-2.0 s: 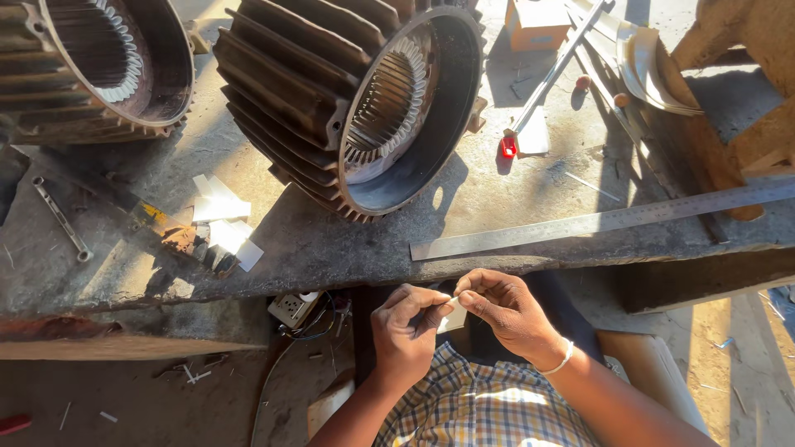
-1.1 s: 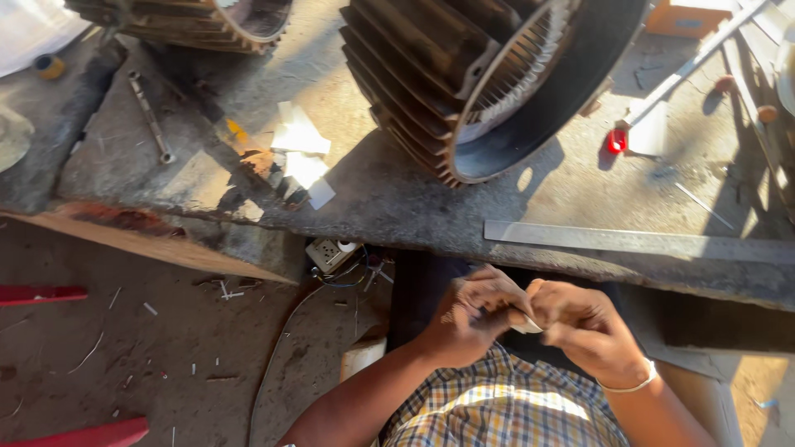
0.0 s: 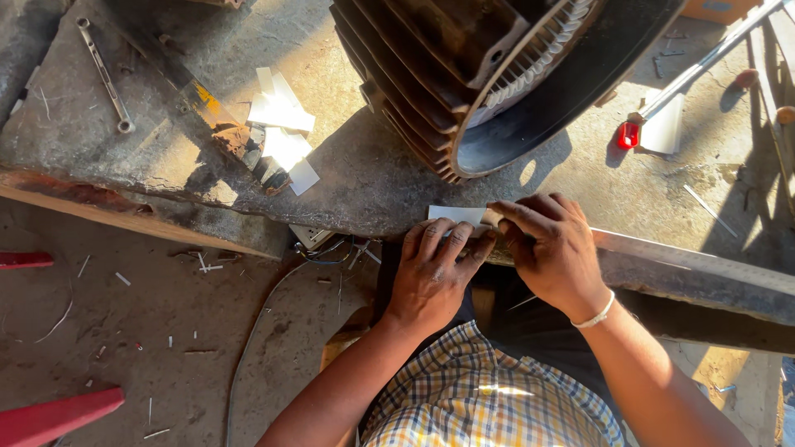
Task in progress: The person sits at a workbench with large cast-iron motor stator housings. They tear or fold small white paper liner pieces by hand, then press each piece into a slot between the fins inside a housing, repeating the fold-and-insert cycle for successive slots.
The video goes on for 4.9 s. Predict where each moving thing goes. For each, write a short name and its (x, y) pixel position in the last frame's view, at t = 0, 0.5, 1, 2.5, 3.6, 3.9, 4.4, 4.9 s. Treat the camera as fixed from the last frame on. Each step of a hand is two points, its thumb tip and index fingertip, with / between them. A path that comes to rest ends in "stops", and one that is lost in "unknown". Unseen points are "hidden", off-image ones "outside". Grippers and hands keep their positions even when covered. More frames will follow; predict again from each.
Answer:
white paper liner piece: (457, 217) (469, 214) (470, 220) (492, 198) (512, 221) (584, 226) (586, 231) (581, 240)
long steel ruler: (652, 253) (645, 229) (659, 251) (671, 211) (661, 216) (660, 199) (670, 220) (670, 220)
left hand: (474, 259)/(491, 234) (478, 250)/(497, 227) (487, 259)/(483, 222) (509, 236)/(523, 210) (520, 246)/(521, 230) (584, 228)/(585, 223) (578, 239)/(577, 217) (559, 248)/(557, 227)
right hand: (503, 227)/(492, 205) (507, 196)/(500, 177) (513, 236)/(500, 214) (534, 195)/(526, 177) (556, 217)/(544, 192) (602, 215)/(601, 201) (592, 247)/(590, 231) (571, 256)/(578, 224)

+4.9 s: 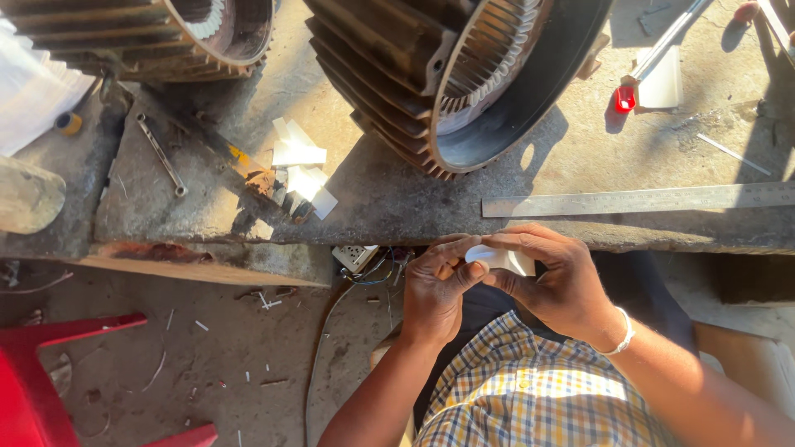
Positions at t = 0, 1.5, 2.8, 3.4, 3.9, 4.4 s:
white paper liner piece: (497, 258) (451, 105) (487, 78) (500, 67) hidden hidden
large finned motor stator housing: (453, 68) (453, 68) (453, 68) (453, 68) (453, 68) (490, 1)
left hand: (477, 271)/(474, 245) (479, 255)/(476, 235) (492, 229)/(493, 210) (496, 220)/(499, 201) (522, 154)/(517, 136) outside
right hand: (483, 281)/(484, 241) (458, 103)/(467, 104) (494, 89)/(506, 68) (498, 79)/(513, 59) outside outside

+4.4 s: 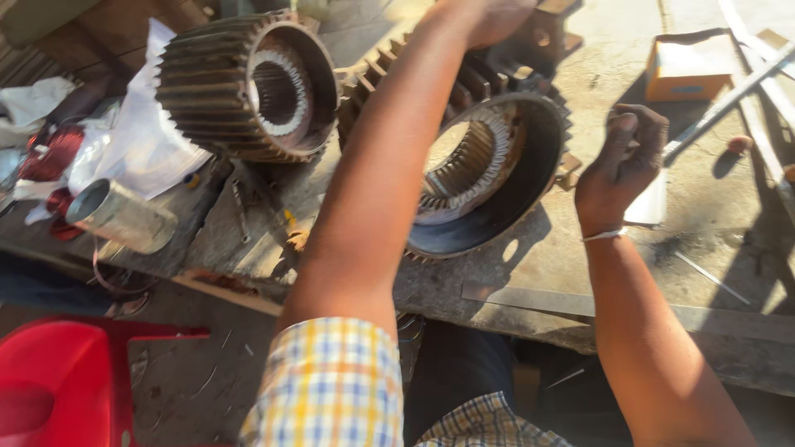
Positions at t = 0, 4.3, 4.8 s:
long thin metal rods: (733, 99) (669, 117) (629, 126)
right hand: (629, 117)/(618, 112) (646, 144)/(628, 135) (532, 164)/(534, 172)

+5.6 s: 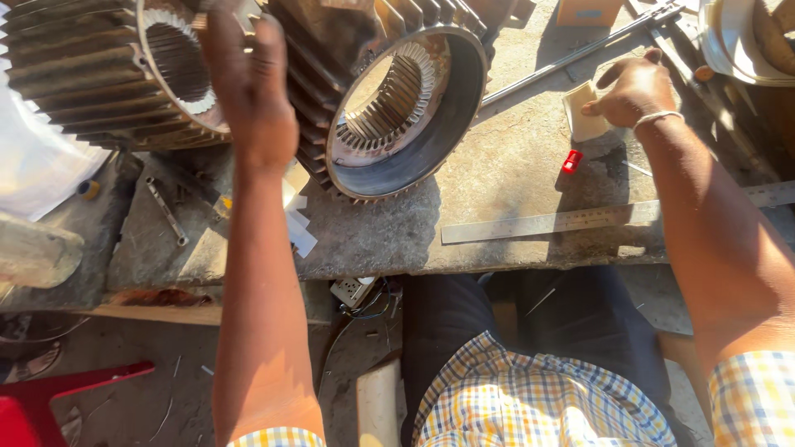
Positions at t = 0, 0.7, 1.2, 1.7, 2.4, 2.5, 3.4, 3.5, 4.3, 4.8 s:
white paper liner piece: (584, 112) (608, 97) (548, 226) (483, 321) (467, 315) (466, 316) (464, 312) (465, 317) (468, 303) (495, 271)
left hand: (269, 33)/outside (504, 437)/(534, 407) (503, 344)/(497, 309) (469, 300)/(467, 287) (457, 296)/(453, 286) (457, 295)/(452, 287) (460, 297)/(461, 297) (458, 296)/(461, 291) (467, 299)/(463, 296) (462, 290)/(464, 275)
right hand: (578, 113)/(600, 85) (617, 99)/(616, 65) (574, 208)/(565, 176) (485, 298)/(480, 292) (470, 294)/(467, 285) (468, 292)/(467, 285) (477, 292)/(472, 292) (479, 293)/(473, 293) (479, 290)/(477, 290) (502, 265)/(498, 241)

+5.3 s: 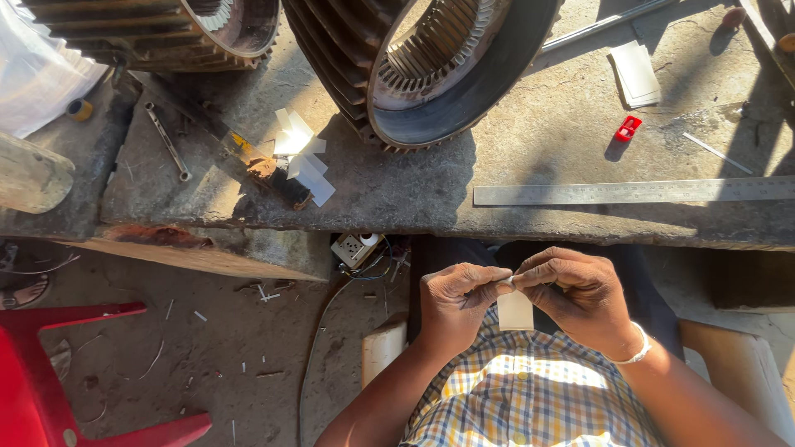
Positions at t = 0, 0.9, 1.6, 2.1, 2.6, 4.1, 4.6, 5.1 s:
white paper liner piece: (514, 307) (520, 310) (514, 308) (525, 304) (448, 199) (485, 178) (511, 194) (493, 183)
long steel ruler: (643, 191) (643, 191) (643, 191) (643, 191) (663, 207) (663, 151) (700, 166) (692, 157)
left hand: (509, 287)/(507, 273) (510, 293)/(507, 280) (516, 300)/(518, 293) (518, 309)/(519, 301) (460, 220)/(466, 210) (496, 209)/(495, 181) (521, 227)/(521, 213) (527, 227)/(518, 191)
right hand: (524, 287)/(519, 282) (525, 289)/(521, 278) (539, 298)/(534, 294) (536, 299)/(535, 297) (509, 247)/(504, 198) (522, 168)/(508, 153) (551, 185)/(541, 174) (546, 176)/(531, 160)

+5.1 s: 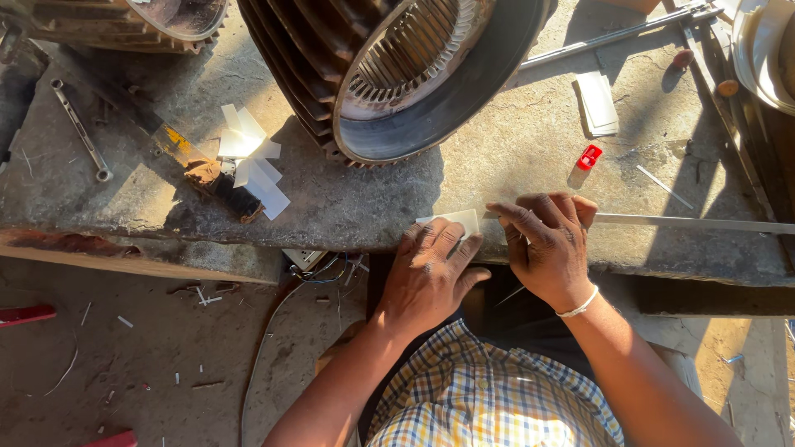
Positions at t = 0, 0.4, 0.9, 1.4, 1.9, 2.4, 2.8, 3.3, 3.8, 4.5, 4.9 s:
white paper liner piece: (450, 225) (446, 217) (452, 217) (452, 242) (476, 265) (458, 241) (458, 182) (436, 69) (427, 72) hidden hidden
long steel ruler: (652, 221) (627, 206) (627, 192) (622, 212) (586, 201) stops
left hand: (484, 276)/(476, 236) (454, 255)/(481, 227) (462, 254)/(474, 225) (458, 253)/(466, 243) (472, 268)/(466, 261) (444, 251)/(443, 224) (433, 237)/(424, 208) (447, 235)/(447, 224) (446, 237)/(447, 224) (447, 233)/(448, 222) (449, 228)/(450, 217)
right hand: (506, 223)/(491, 206) (489, 218)/(475, 202) (489, 205)/(474, 189) (493, 225)/(472, 199) (483, 255)/(475, 250) (450, 265)/(449, 223) (439, 194)/(449, 167) (438, 75)/(445, 68) (428, 73)/(435, 63) (430, 69)/(440, 80) (432, 61)/(434, 60)

